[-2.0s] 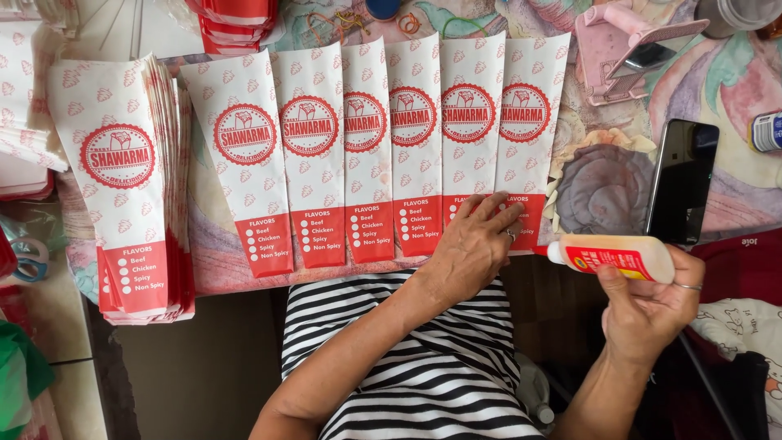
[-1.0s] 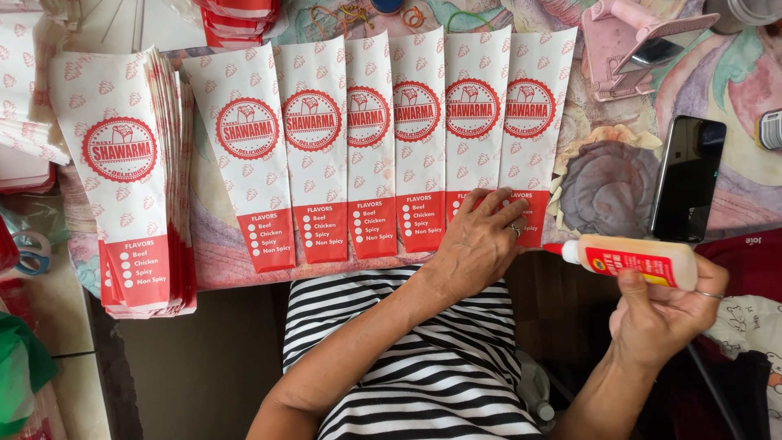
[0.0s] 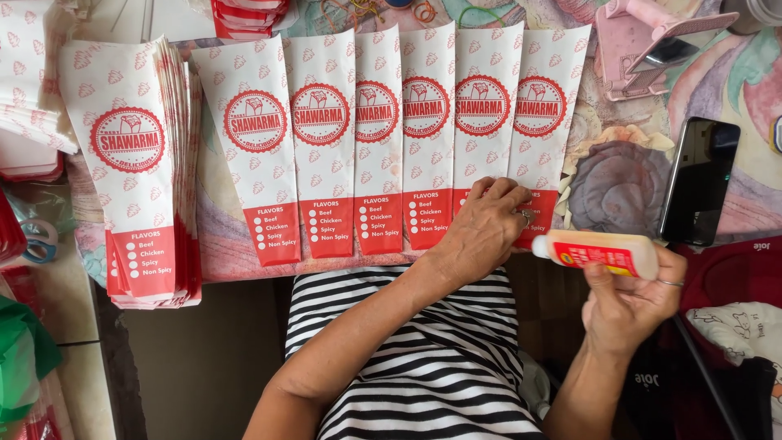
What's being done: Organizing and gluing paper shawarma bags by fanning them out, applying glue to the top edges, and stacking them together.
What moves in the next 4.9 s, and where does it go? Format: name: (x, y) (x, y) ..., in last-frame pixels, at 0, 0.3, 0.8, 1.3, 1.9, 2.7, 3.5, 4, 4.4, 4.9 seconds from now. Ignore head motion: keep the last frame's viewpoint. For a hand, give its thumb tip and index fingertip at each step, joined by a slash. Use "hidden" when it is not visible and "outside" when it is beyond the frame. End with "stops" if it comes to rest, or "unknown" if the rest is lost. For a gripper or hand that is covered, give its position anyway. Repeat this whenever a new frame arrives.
white glue bottle: (596, 253) (628, 259) (617, 254) (595, 247) (613, 247) (566, 247) (559, 249) (571, 250) (560, 248) (530, 241)
left hand: (514, 242)/(520, 223) (511, 226)/(516, 222) (518, 229)/(514, 227) (522, 223)/(513, 227) (463, 228)/(454, 242) (474, 259)/(462, 234) (473, 238)/(465, 233) (463, 241)/(466, 229) (458, 238)/(465, 235) (432, 247)/(422, 228)
right hand: (595, 262)/(640, 254) (626, 265)/(679, 263) (617, 260)/(667, 260) (596, 254)/(641, 245) (618, 257)/(664, 237) (564, 256)/(609, 238) (555, 258)/(600, 240) (569, 260)/(613, 247) (558, 256)/(602, 242) (534, 254)/(576, 230)

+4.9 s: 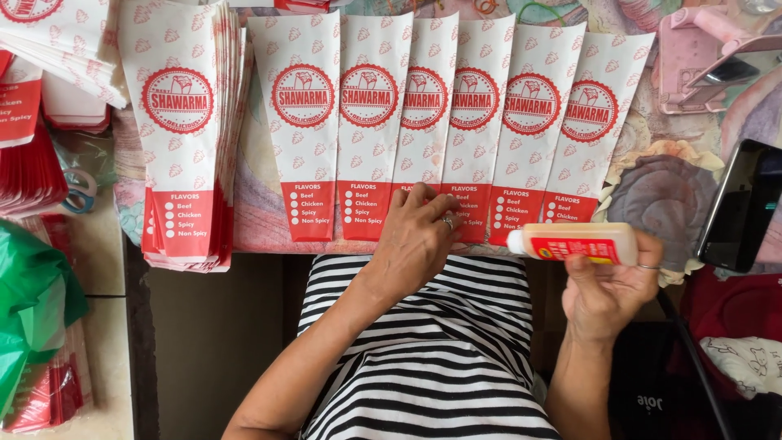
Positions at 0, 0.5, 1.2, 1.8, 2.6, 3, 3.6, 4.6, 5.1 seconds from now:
white glue bottle: (572, 243) (512, 240) (524, 241) (518, 239) (567, 246) (510, 234) (457, 232) (486, 239) (497, 242)
left hand: (468, 239)/(460, 219) (455, 249)/(456, 228) (457, 246)/(458, 224) (449, 228)/(458, 223) (443, 232)/(458, 220) (396, 226)/(398, 230) (402, 250)/(399, 230) (402, 235)/(401, 230) (387, 232)/(399, 228)
right hand: (576, 256)/(621, 238) (506, 249)/(545, 227) (519, 252)/(563, 231) (512, 245)/(555, 227) (566, 257)/(612, 245) (506, 245)/(553, 221) (457, 245)/(490, 216) (484, 250)/(521, 227) (493, 249)/(531, 226)

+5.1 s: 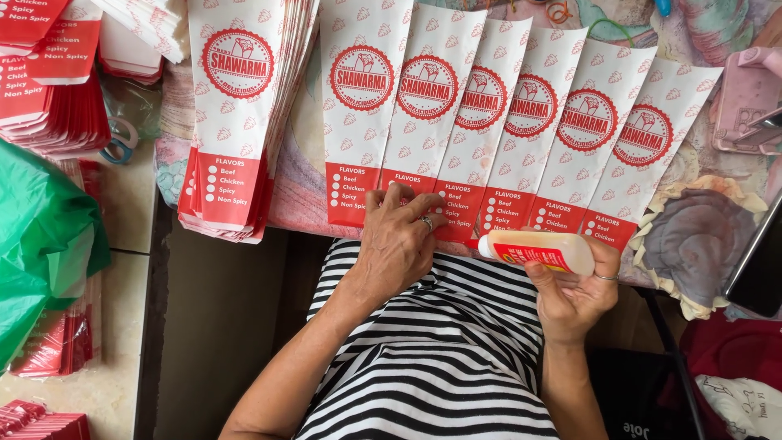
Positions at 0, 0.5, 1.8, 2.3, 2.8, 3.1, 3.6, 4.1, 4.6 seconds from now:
white glue bottle: (536, 252) (531, 244) (452, 222) (482, 226) (462, 227) (456, 226) (492, 223) (403, 210) (410, 208)
left hand: (429, 227)/(442, 225) (428, 223)/(443, 224) (389, 244)/(395, 216) (394, 232)/(395, 215) (377, 220)/(396, 215) (374, 217)/(395, 214) (348, 207)/(372, 195) (336, 231)/(341, 204) (331, 232)/(336, 202)
right hand: (532, 259)/(574, 241) (525, 255)/(568, 238) (448, 237)/(480, 207) (480, 240)/(515, 211) (459, 242)/(492, 214) (456, 241)/(487, 214) (492, 237)/(531, 209) (399, 227)/(426, 191) (405, 225)/(432, 190)

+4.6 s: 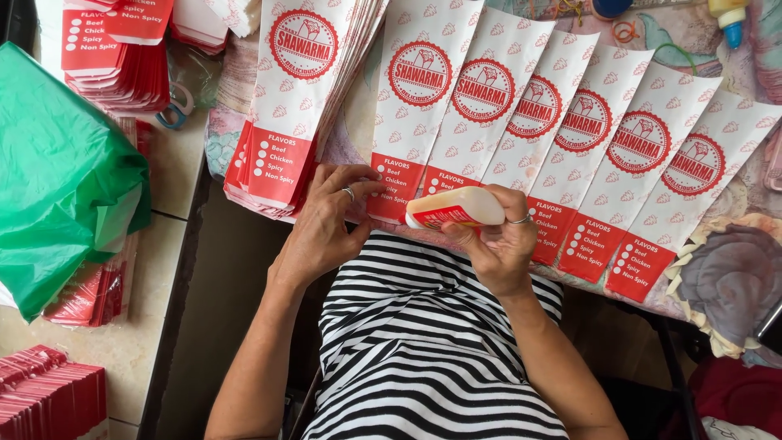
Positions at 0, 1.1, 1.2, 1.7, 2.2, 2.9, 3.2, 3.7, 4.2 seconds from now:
white glue bottle: (456, 209) (428, 206) (448, 211) (429, 201) (735, 302) (763, 296) stops
left hand: (374, 223)/(384, 193) (369, 210)/(386, 190) (368, 211)/(387, 191) (361, 199)/(388, 191) (405, 197)/(429, 182) (645, 292)/(654, 286) (633, 287)/(645, 280) (629, 292)/(640, 290) (631, 291)/(624, 292)
right hand: (448, 225)/(480, 193) (422, 225)/(454, 193) (440, 229)/(474, 197) (421, 223)/(457, 183) (755, 293)/outside (656, 303)/(668, 295) (654, 294)/(663, 294) (653, 304)/(660, 301) (657, 304)/(657, 301)

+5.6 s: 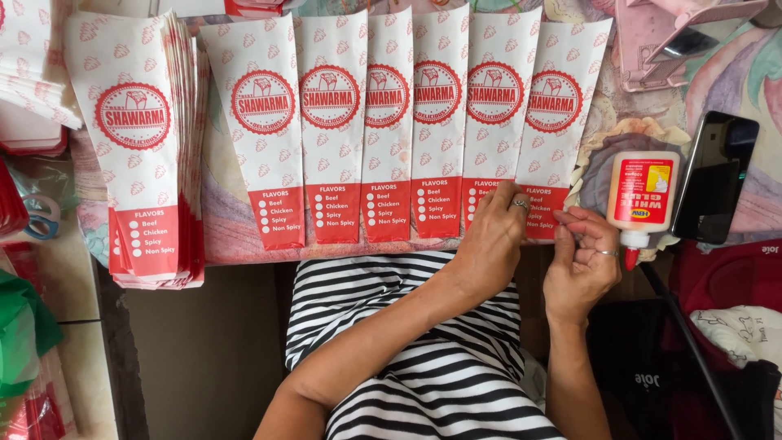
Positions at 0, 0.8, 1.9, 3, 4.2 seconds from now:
left hand: (520, 230)/(521, 212) (514, 237)/(523, 221) (471, 244)/(473, 240) (467, 232)/(470, 224) (488, 231)/(478, 212)
right hand: (562, 224)/(570, 228) (560, 221)/(567, 225) (503, 240)/(502, 237) (504, 223)/(509, 227) (499, 232)/(535, 218)

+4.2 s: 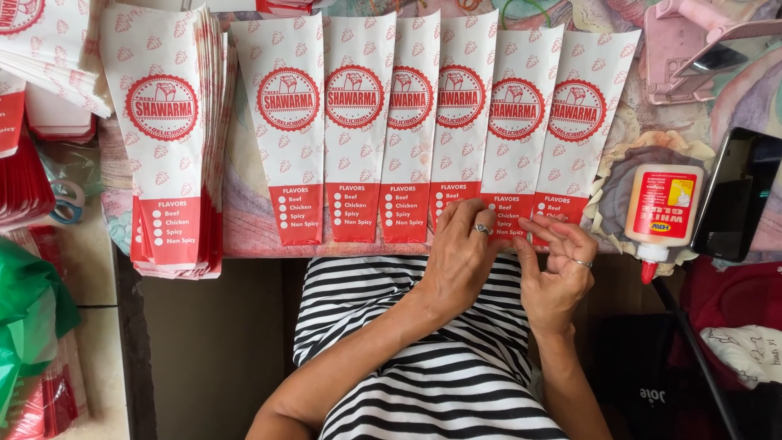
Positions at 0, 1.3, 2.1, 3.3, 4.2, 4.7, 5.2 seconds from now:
left hand: (504, 237)/(495, 217) (438, 251)/(438, 247) (435, 237)/(436, 233) (429, 248)/(442, 242) (382, 254)/(388, 251) (385, 244)/(383, 249) (380, 241)/(377, 236)
right hand: (515, 238)/(552, 226) (466, 251)/(465, 244) (466, 233)/(476, 226) (478, 235)/(480, 226) (412, 251)/(412, 247) (411, 241)/(420, 243) (412, 233)/(412, 228)

